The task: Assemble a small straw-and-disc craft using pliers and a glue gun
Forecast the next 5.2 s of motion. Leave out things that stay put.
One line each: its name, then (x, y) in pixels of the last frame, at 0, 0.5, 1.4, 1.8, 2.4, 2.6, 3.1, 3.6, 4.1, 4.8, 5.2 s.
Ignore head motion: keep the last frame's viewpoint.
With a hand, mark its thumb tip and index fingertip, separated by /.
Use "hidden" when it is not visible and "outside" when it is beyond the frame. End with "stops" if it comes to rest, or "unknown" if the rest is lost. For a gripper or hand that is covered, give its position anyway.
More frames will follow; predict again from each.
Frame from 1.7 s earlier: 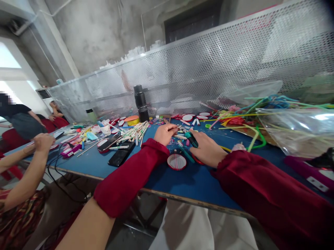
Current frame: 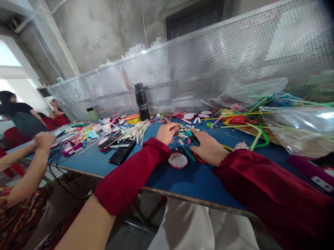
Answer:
teal-handled pliers: (193, 137) (193, 138) (193, 147) (193, 148) (192, 147) (192, 147) (195, 147) (198, 144) (196, 139) (194, 143) (195, 144)
thin white straw stick: (175, 126) (178, 129) (180, 130) (179, 133) (178, 133) (178, 133) (176, 134) (178, 131) (179, 127) (177, 130) (178, 130)
left hand: (179, 127)/(180, 131) (180, 129)/(182, 135) (178, 130)/(178, 134) (177, 134)/(176, 137) (176, 135)/(176, 138) (176, 136)/(177, 138) (175, 137)/(173, 139) (176, 131)/(179, 135) (180, 127)/(180, 131) (182, 131)/(180, 136) (184, 130)/(180, 136)
right hand: (192, 145)/(189, 129) (193, 145)/(186, 134) (188, 150)/(190, 148) (188, 147)/(187, 148) (188, 146)/(185, 148) (188, 147)/(185, 148) (191, 145)/(185, 146) (196, 144)/(190, 143) (198, 148)/(191, 131) (196, 149)/(190, 134) (198, 150)/(189, 135)

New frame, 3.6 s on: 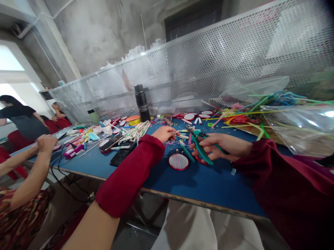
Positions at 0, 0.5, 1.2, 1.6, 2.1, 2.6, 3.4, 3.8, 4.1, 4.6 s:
left hand: (176, 132)/(179, 136) (180, 128)/(181, 131) (183, 131)/(180, 137) (184, 131)/(181, 137) (185, 131)/(182, 137) (185, 131)/(181, 137) (182, 130)/(181, 136) stops
right hand: (197, 145)/(191, 144) (199, 149)/(191, 132) (197, 150)/(190, 135) (199, 150)/(189, 136) (199, 151)/(191, 137) (198, 151)/(193, 139) (199, 150)/(191, 133) (198, 150)/(191, 135) stops

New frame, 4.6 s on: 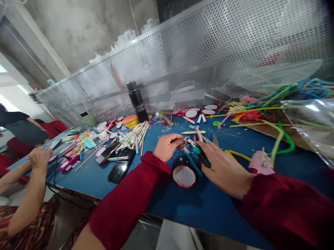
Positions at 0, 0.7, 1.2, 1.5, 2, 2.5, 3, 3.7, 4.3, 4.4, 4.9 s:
teal-handled pliers: (200, 153) (199, 152) (200, 152) (200, 152) (200, 152) (218, 154) (240, 156) stops
thin white straw stick: (179, 140) (179, 139) (180, 139) (180, 139) (180, 138) (186, 141) (190, 143) (193, 148) (189, 144) (189, 145) (194, 149)
left hand: (185, 140)/(184, 143) (184, 139)/(184, 144) (185, 139)/(184, 144) (183, 138)/(182, 145) (181, 136)/(182, 143) (184, 138)/(187, 144) (193, 149)/(193, 152) (192, 150)/(195, 156) (187, 146)/(188, 148) (188, 147)/(188, 148) (198, 151)/(197, 154)
right hand: (204, 161)/(195, 142) (201, 159)/(194, 140) (201, 159)/(195, 143) (202, 160)/(195, 141) (203, 158)/(196, 138) (201, 148)/(203, 141) (197, 149)/(197, 153) (200, 152)/(200, 158) (202, 145)/(201, 145) (200, 147)/(200, 148) (196, 143)/(201, 156)

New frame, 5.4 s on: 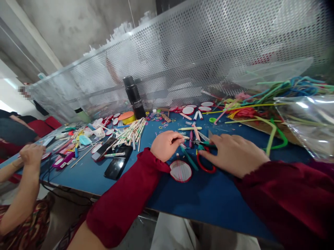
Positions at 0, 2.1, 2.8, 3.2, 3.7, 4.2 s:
teal-handled pliers: (210, 145) (196, 149) (195, 149) (194, 149) (195, 151) (195, 153)
thin white straw stick: (183, 138) (176, 136) (176, 136) (176, 136) (178, 137) (178, 138)
left hand: (185, 139)/(185, 141) (178, 136)/(180, 137) (177, 137)/(179, 139) (177, 137)/(179, 139) (178, 138)/(180, 141) (178, 141)/(180, 143)
right hand: (200, 148)/(210, 146) (201, 157)/(200, 158) (198, 159)/(188, 156) (197, 160)/(192, 159) (195, 163)/(191, 158) (195, 163)/(196, 161)

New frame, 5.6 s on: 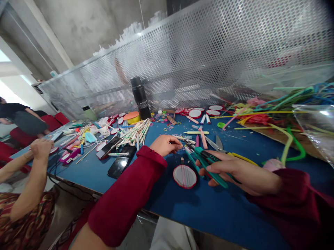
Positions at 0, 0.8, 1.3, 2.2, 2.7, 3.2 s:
teal-handled pliers: (204, 158) (211, 153) (212, 151) (226, 149) (228, 145) (238, 153)
thin white straw stick: (182, 141) (180, 141) (180, 140) (186, 142) (191, 140) (182, 140)
left hand: (181, 148)/(182, 148) (179, 146)/(182, 147) (179, 147)/(180, 145) (186, 144)/(187, 143) (191, 144)/(192, 145) (181, 145)/(179, 141)
right hand: (204, 168)/(196, 162) (213, 160)/(211, 141) (215, 159)/(213, 141) (225, 142)/(231, 137) (223, 143)/(226, 138) (194, 156)/(191, 155)

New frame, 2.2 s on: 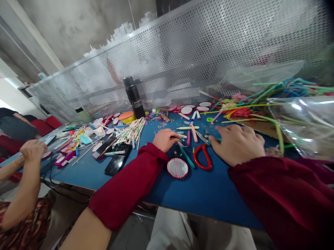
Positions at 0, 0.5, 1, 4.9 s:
teal-handled pliers: (213, 140) (213, 137) (222, 142) (222, 142)
pink glue gun: (272, 152) (272, 152) (272, 152) outside
thin white straw stick: (178, 137) (183, 135) (174, 135) (171, 142)
left hand: (179, 139)/(180, 138) (183, 139)/(184, 140) (174, 139)/(172, 136) (184, 141)/(180, 139)
right hand: (212, 135)/(218, 130) (211, 135)/(214, 131) (186, 149)/(183, 148) (307, 156)/(305, 150)

